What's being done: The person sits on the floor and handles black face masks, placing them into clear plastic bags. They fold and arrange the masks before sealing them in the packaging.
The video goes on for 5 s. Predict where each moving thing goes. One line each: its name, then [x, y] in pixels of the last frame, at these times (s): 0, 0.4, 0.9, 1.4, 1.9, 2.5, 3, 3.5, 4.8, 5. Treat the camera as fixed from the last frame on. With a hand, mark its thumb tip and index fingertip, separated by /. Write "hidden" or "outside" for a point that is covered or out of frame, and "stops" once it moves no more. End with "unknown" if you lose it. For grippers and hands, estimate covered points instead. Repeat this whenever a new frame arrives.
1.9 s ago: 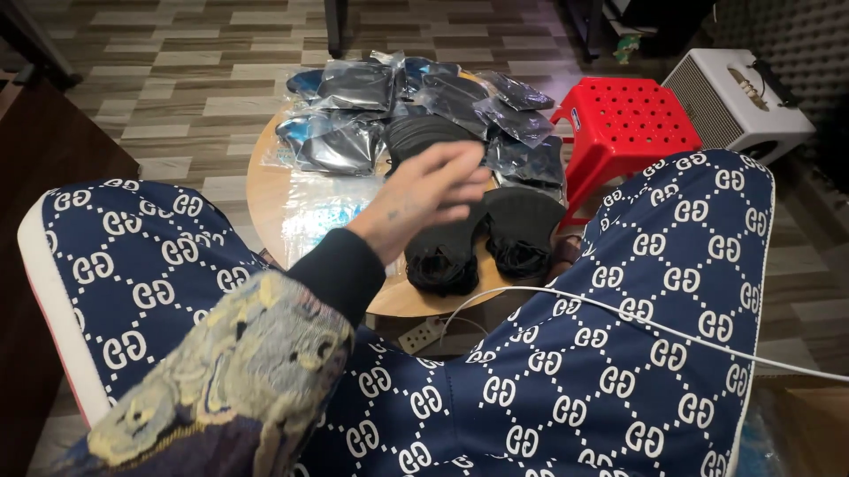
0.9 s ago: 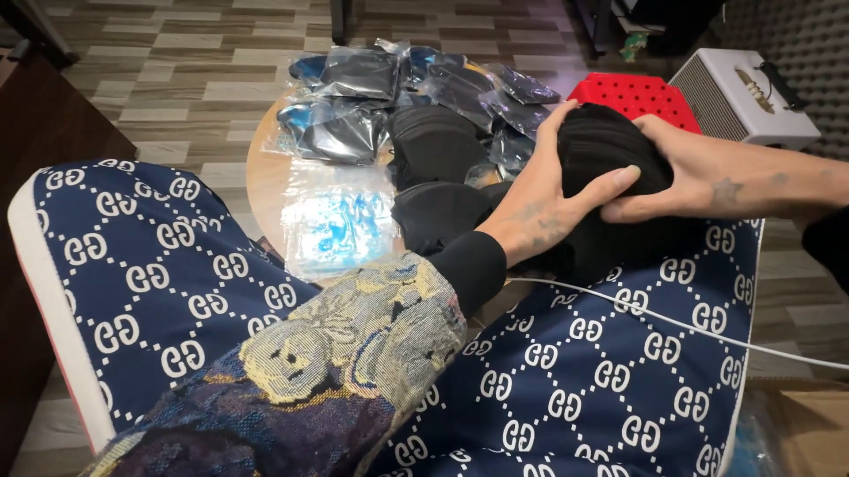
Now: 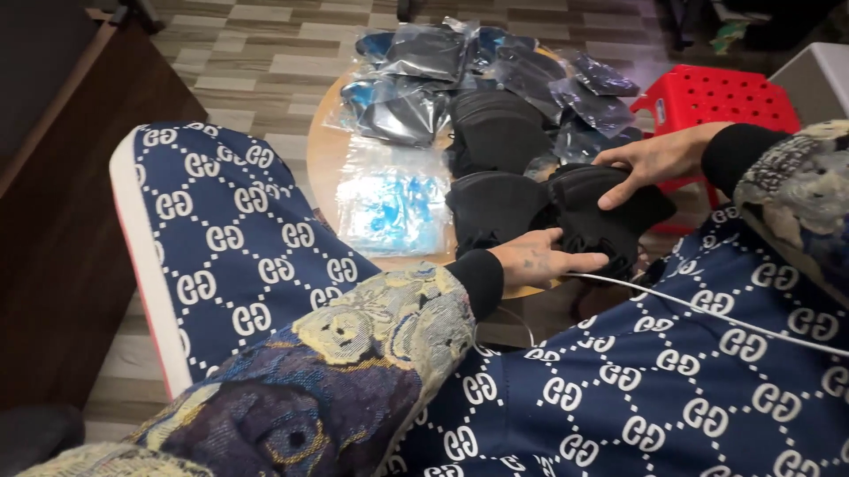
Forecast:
thick stack of black face masks: [605, 215] [604, 216] [631, 231] [627, 239] [676, 265] stops
small bunch of black face masks: hidden hidden hidden hidden [614, 190] [509, 224] [489, 226] [490, 227] [501, 239] [508, 235]
black face mask: hidden hidden hidden hidden hidden hidden [592, 202] [605, 195] [505, 232] [510, 229]
left hand: [607, 260]/[558, 232] [553, 251]/[536, 228] [494, 227]/[486, 201] [478, 233]/[470, 221] [491, 227]/[480, 217] [515, 195]/[507, 211] [468, 206]/[462, 219] [467, 209]/[462, 221] [515, 194]/[490, 214] [486, 177]/[493, 174]
right hand: [601, 205]/[588, 186] [600, 202]/[591, 165] [602, 180]/[616, 135] [605, 202]/[624, 165] [645, 154]/[648, 140] [545, 181]/[538, 166] [610, 213]/[628, 175] [640, 171]/[646, 160] [523, 215]/[521, 218] [533, 210]/[523, 217]

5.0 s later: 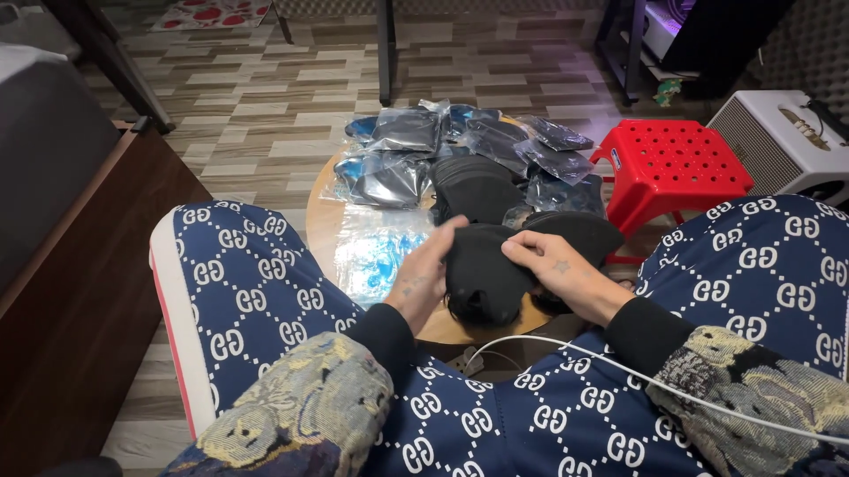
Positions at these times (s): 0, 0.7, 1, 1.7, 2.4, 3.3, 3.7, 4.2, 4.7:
small bunch of black face masks: [486, 272] [488, 271] [467, 268] [472, 268] [463, 264] [480, 277] [485, 275] [488, 274] [469, 267]
black face mask: hidden hidden hidden [560, 238] [552, 237] [485, 268] [487, 267] [489, 266] hidden
left hand: [456, 223]/[465, 221] [482, 233]/[490, 238] [450, 248]/[449, 264] [453, 251]/[453, 264] [444, 238]/[444, 253] [465, 217]/[481, 249] [458, 223]/[472, 228] [447, 220]/[465, 216] [450, 249]/[452, 262]
right hand: [505, 248]/[499, 256] [504, 238]/[498, 248] [525, 230]/[523, 231] [570, 238]/[582, 208] [559, 211]/[554, 201] [494, 244]/[502, 233] [506, 238]/[505, 241] [506, 237]/[494, 243] [527, 221]/[527, 217]

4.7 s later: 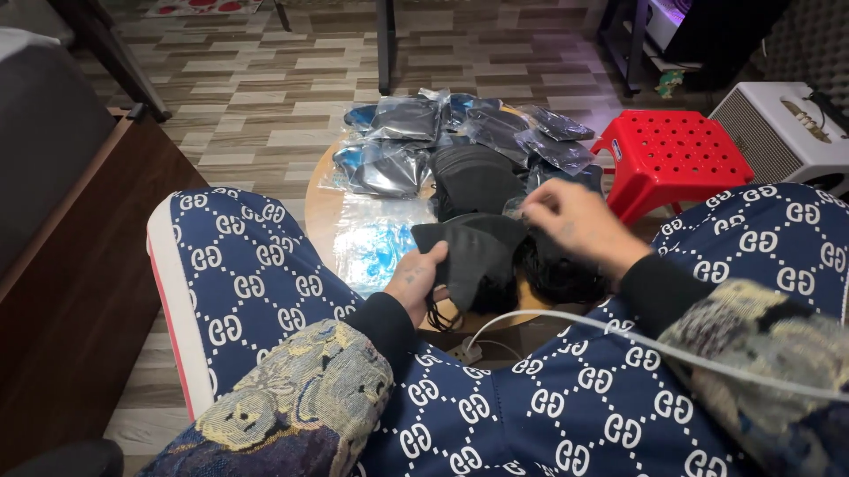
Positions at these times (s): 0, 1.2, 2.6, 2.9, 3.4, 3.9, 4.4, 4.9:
small bunch of black face masks: [468, 257] [466, 256] [479, 262] [486, 256] [491, 256] [470, 255] stops
black face mask: hidden [570, 208] [482, 255] [487, 249] [492, 249] hidden hidden hidden
left hand: [450, 239]/[451, 252] [444, 233]/[447, 243] [459, 209]/[472, 225] [441, 203]/[460, 196] [464, 204]/[480, 209] [450, 237]/[449, 253] [455, 238]/[457, 253] [456, 238]/[458, 253]
right hand: [528, 210]/[527, 206] [602, 180]/[598, 173] [504, 231]/[499, 238] [510, 225]/[501, 240] [510, 220]/[506, 236] [551, 216]/[550, 206] [567, 234]/[576, 202] [579, 186]/[580, 175]

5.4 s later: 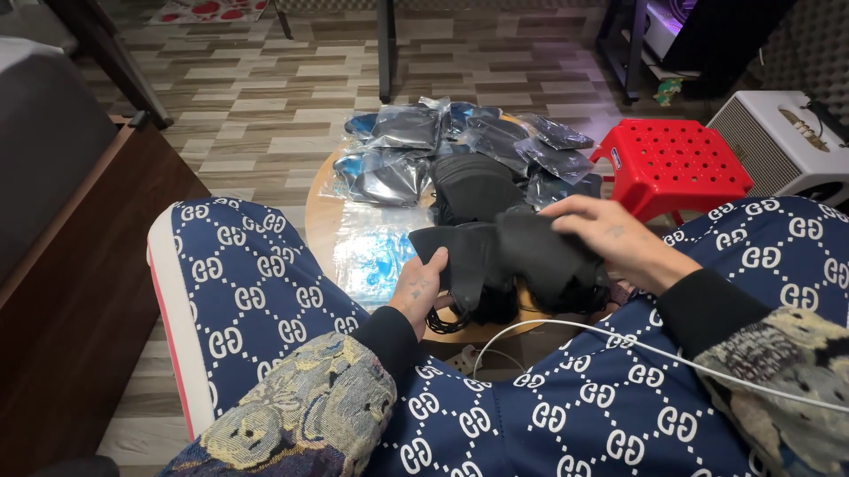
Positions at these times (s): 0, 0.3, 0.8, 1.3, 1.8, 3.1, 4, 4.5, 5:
small bunch of black face masks: [463, 265] [473, 275] [484, 274] [488, 270] [492, 271] [473, 268] [467, 265] [475, 277] [483, 276]
black face mask: [541, 248] [479, 267] [488, 266] [489, 263] [493, 265] hidden hidden hidden hidden
black face mask: hidden hidden hidden hidden hidden [563, 237] [563, 241] [478, 266] [487, 268]
left hand: [452, 241]/[451, 256] [471, 236]/[471, 255] [471, 217]/[476, 251] [447, 214]/[461, 207] [449, 215]/[471, 215] [455, 244]/[455, 256] [448, 241]/[445, 254] [479, 238]/[473, 251] [474, 220]/[477, 244]
right hand: [552, 223]/[540, 209] [502, 247]/[503, 241] [500, 245]/[506, 238] [498, 235]/[497, 255] [507, 234]/[503, 253] [574, 245]/[587, 211] [582, 217]/[576, 213] [505, 251]/[511, 242] [503, 244]/[511, 232]

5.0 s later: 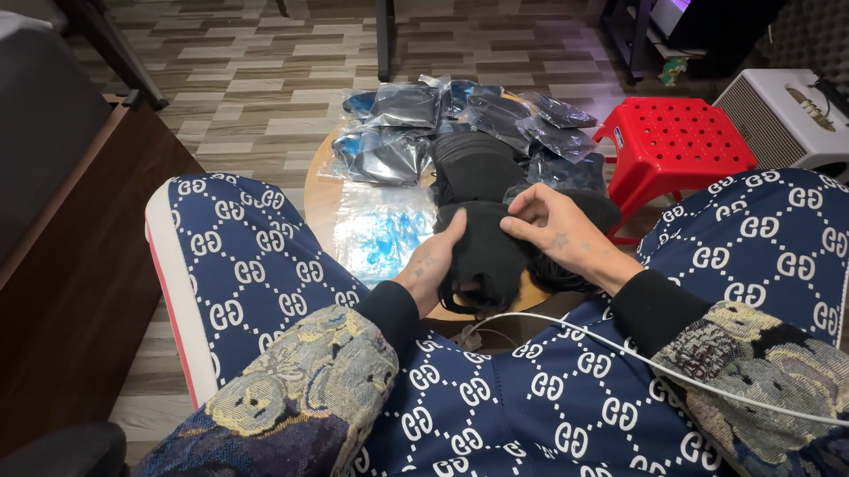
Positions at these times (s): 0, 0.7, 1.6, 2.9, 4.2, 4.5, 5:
black face mask: hidden hidden [559, 219] [572, 201] [487, 234] stops
left hand: [474, 197]/[476, 224] [450, 192]/[471, 190] [448, 221]/[446, 234] [456, 221]/[454, 232] [448, 183]/[467, 187] [438, 182]/[463, 178] [473, 204]/[482, 212]
right hand: [503, 225]/[511, 212] [509, 214]/[505, 238] [576, 221]/[583, 195] [604, 173]/[603, 165] [504, 206]/[504, 226] [501, 204]/[496, 227] [497, 197]/[498, 213]

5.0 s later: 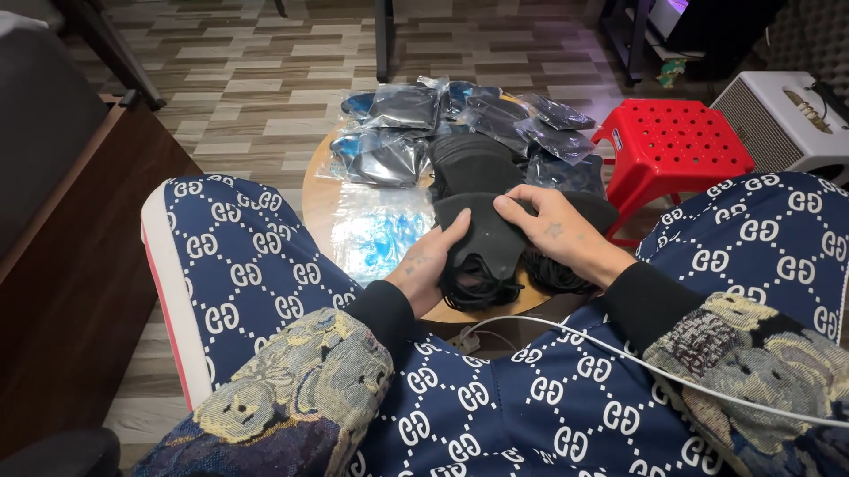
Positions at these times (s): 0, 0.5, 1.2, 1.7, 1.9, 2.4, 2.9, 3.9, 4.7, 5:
small bunch of black face masks: [482, 242] [469, 244] [471, 247] [460, 245] [469, 252] [478, 248] [481, 240] [465, 245] stops
black face mask: hidden [557, 218] [562, 214] [511, 240] [472, 240] [482, 240] [483, 232] hidden hidden hidden
black face mask: hidden hidden hidden hidden hidden hidden hidden [558, 221] [562, 217] [570, 204]
left hand: [472, 205]/[481, 213] [446, 215]/[448, 230] [450, 220]/[448, 230] [443, 210]/[441, 221] [456, 209]/[455, 219] [459, 191]/[470, 215] [429, 183]/[453, 178] [446, 223]/[442, 231] stops
right hand: [496, 197]/[497, 213] [575, 215]/[582, 190] [584, 189]/[591, 180] [519, 205]/[509, 208] [498, 214]/[498, 208] [502, 215]/[509, 208] [504, 204]/[501, 228] [559, 196]/[561, 189] [583, 211]/[593, 191] [597, 179]/[598, 169]

